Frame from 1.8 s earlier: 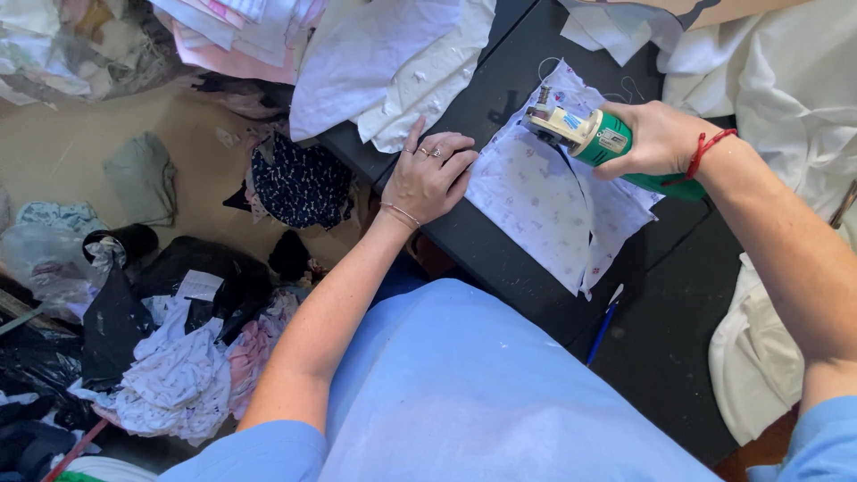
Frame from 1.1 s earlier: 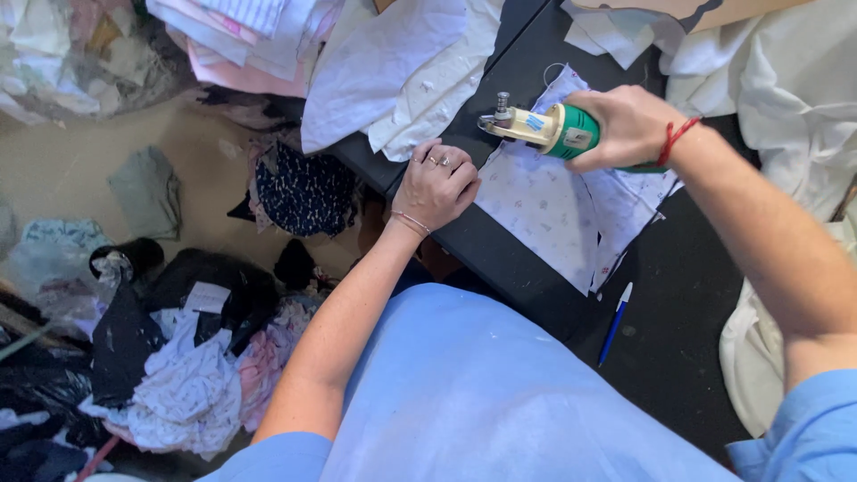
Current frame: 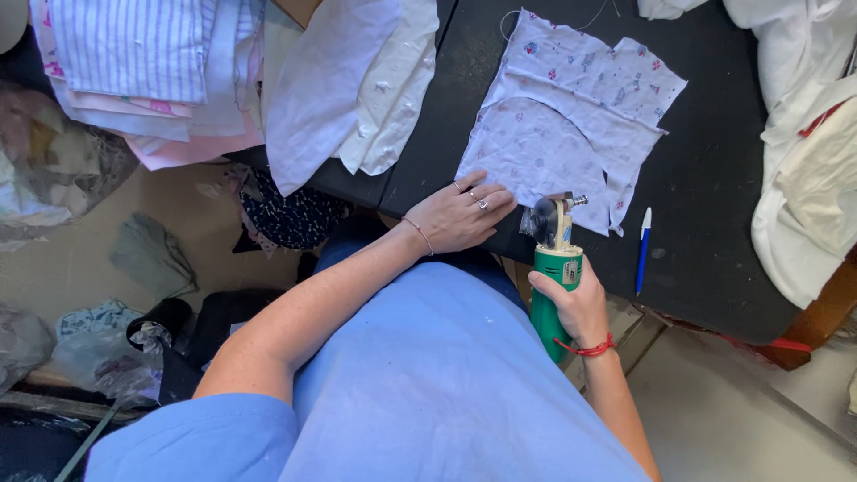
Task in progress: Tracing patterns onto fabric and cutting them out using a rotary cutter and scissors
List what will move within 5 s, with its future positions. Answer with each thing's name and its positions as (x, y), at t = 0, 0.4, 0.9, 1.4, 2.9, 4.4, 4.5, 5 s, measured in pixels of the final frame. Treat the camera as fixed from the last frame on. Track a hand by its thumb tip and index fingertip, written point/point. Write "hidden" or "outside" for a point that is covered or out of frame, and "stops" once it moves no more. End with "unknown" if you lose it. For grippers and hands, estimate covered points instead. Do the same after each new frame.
green electric rotary cutter: (556, 274) (563, 265) (578, 241) (581, 211) (543, 236) (729, 252) stops
curved lavender printed fabric cutout: (542, 153) (542, 153) (542, 153) (542, 153) (542, 153) (677, 206) (697, 208) (681, 222)
small lavender fabric scrap: hidden hidden hidden (483, 167) (433, 138) (440, 123) stops
left hand: (500, 226)/(517, 202) (499, 224)/(516, 202) (499, 224)/(515, 204) (497, 221)/(515, 204) (427, 180)/(431, 177) (619, 190)/(613, 173) (635, 189)/(623, 179) (647, 196)/(638, 195)
right hand: (526, 274)/(554, 267) (532, 263)/(559, 255) (549, 249)/(574, 228) (549, 230)/(572, 182) (509, 254)/(534, 211) (629, 184)/(649, 178) (641, 189)/(656, 183) (824, 115)/(844, 97)

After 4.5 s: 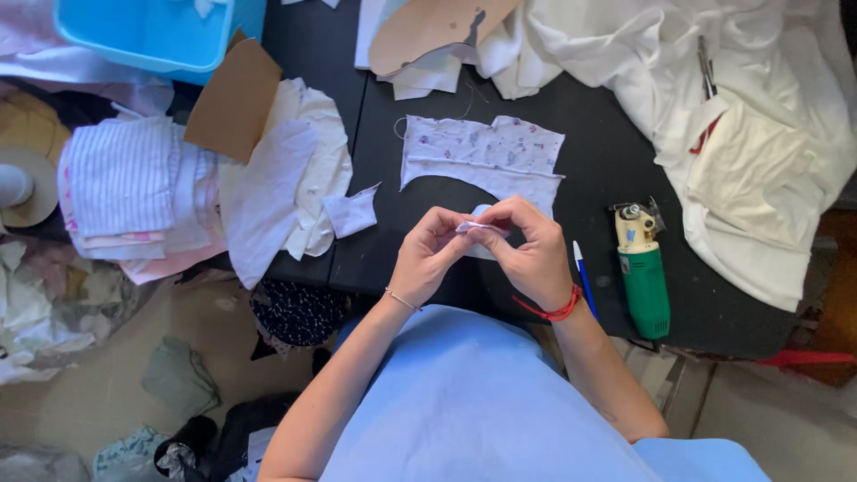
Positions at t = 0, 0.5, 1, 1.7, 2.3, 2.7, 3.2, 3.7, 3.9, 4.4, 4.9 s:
red-handled scissors: (707, 104) (707, 104) (702, 117) (571, 286) (491, 287) (504, 295) (504, 292) (508, 295) (523, 278) (583, 263) (712, 278)
curved lavender printed fabric cutout: (482, 234) (494, 249) (497, 241) (464, 256) (449, 274) (445, 279) (451, 284) (439, 292) (429, 291) (231, 221) (262, 207)
small lavender fabric scrap: (351, 212) (351, 212) (351, 212) (351, 212) (351, 212) (351, 212) (351, 212) (351, 212) (351, 212) (351, 212) (439, 204)
left hand: (479, 230)/(472, 224) (487, 233)/(489, 234) (493, 229)/(490, 233) (475, 233)/(475, 230) (464, 248)/(460, 246) (463, 261)/(460, 256) (468, 271)/(462, 265) (460, 280)/(456, 270) (443, 264)/(443, 269) (269, 146)/(239, 123) (438, 215)/(430, 202)
right hand: (466, 229)/(474, 223) (701, 138)/(712, 121) (698, 142)/(702, 141) (560, 321)/(555, 290) (488, 340)/(479, 287) (503, 350)/(498, 299) (502, 345)/(499, 289) (512, 349)/(510, 294) (515, 324)/(516, 284) (553, 292)/(564, 276) (696, 311)/(708, 290)

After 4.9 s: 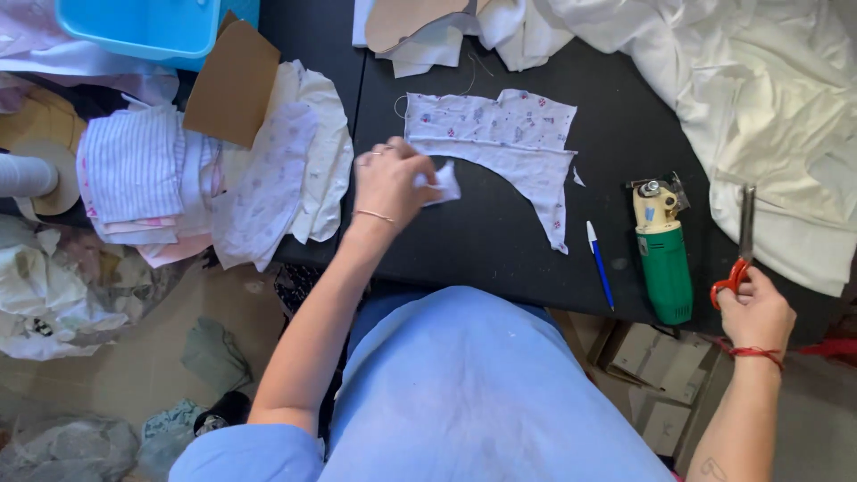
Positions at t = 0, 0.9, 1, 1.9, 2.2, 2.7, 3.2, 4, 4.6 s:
red-handled scissors: (742, 257) (709, 293) stops
large lavender printed fabric remnant: (501, 134) (463, 137) (468, 149) hidden hidden hidden hidden hidden hidden
small lavender fabric scrap: (439, 183) (521, 135) (516, 144) hidden hidden hidden hidden hidden hidden
navy fishbone-print fabric: (295, 288) (295, 288) (295, 288) (295, 288) (295, 288) (295, 288) (295, 288) (295, 288) (219, 374)
left hand: (440, 195)/(431, 181) (505, 151)/(503, 131) (522, 159)/(504, 151) outside (34, 288)/(15, 284) (282, 374)/(272, 367) (346, 363)/(346, 357) (356, 271)/(350, 268) (271, 373)/(263, 369)
right hand: (723, 293)/(738, 271) (634, 223)/(645, 192) (602, 221)/(608, 193) (363, 312)/(343, 284) (363, 321)/(350, 287) (327, 344)/(307, 320) (304, 377)/(280, 370) (360, 318)/(360, 317) (302, 381)/(268, 341)

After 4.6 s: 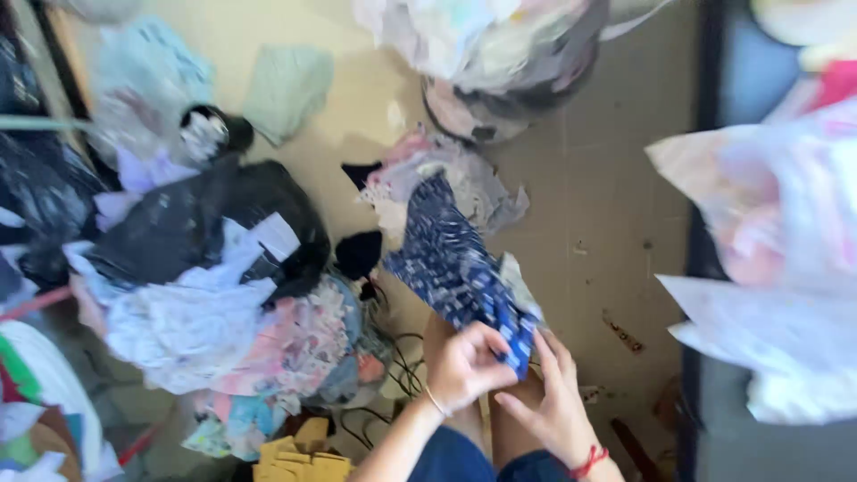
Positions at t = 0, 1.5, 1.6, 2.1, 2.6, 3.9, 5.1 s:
navy fishbone-print fabric: (458, 274) outside outside outside outside outside outside
left hand: (516, 375)/(506, 351) outside outside outside outside (702, 401)/(706, 412) outside
right hand: (500, 398)/(537, 332) outside outside outside outside outside outside

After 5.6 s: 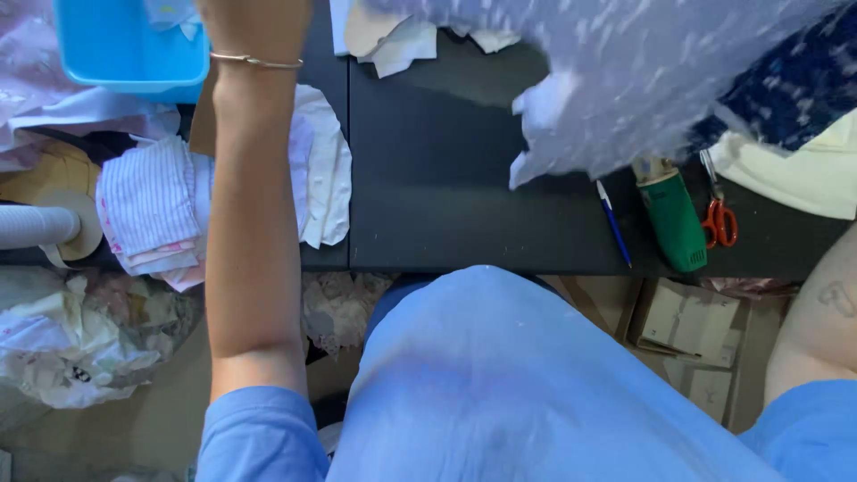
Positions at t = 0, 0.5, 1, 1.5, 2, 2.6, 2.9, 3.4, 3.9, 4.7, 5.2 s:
navy fishbone-print fabric: (656, 74) (553, 140) (539, 186) (553, 145) (555, 130) (540, 128) stops
blue and white pen: (613, 222) (613, 222) (613, 222) (613, 222) (613, 222) (613, 222) (613, 222) (613, 222) (613, 222) (623, 229) (636, 258)
left hand: (351, 56)/(327, 38) (324, 208)/(359, 210) (381, 274)/(386, 256) (365, 153)/(369, 158) (365, 143)/(367, 149) (469, 179)/(464, 144) (385, 194)/(378, 172) (372, 196)/(362, 202) (364, 203)/(343, 184) (444, 220)/(421, 179) (259, 175)/(238, 163)

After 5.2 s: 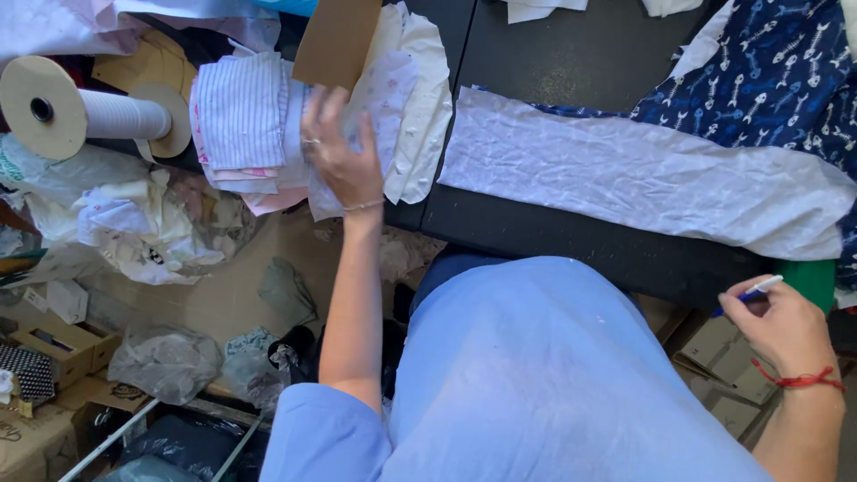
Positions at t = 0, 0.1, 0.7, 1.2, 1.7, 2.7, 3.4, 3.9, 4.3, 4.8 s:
blue and white pen: (747, 296) (736, 275) (701, 29) (659, 117) (671, 165) (667, 117) (666, 118) (665, 116) (664, 116) (599, 121)
curved cardboard template with black mark: outside outside outside outside (552, 171) (550, 144) (548, 145) (549, 148) (549, 148) (530, 152)
left hand: (361, 109)/(342, 92) (325, 67)/(258, 47) (421, 115)/(434, 98) (461, 168)/(477, 164) (495, 165)/(510, 144) (539, 196)/(557, 171) (537, 192)/(547, 166) (535, 197)/(546, 172) (532, 196)/(547, 174) (526, 194)/(544, 175)
right hand: (724, 298)/(731, 306) (714, 257)/(718, 279) (664, 32)/(657, 17) (647, 32)/(655, 19) (624, 162)/(642, 148) (632, 132)/(638, 119) (632, 134)/(636, 121) (633, 136)/(637, 122) (632, 134)/(636, 121) (588, 113)/(576, 115)

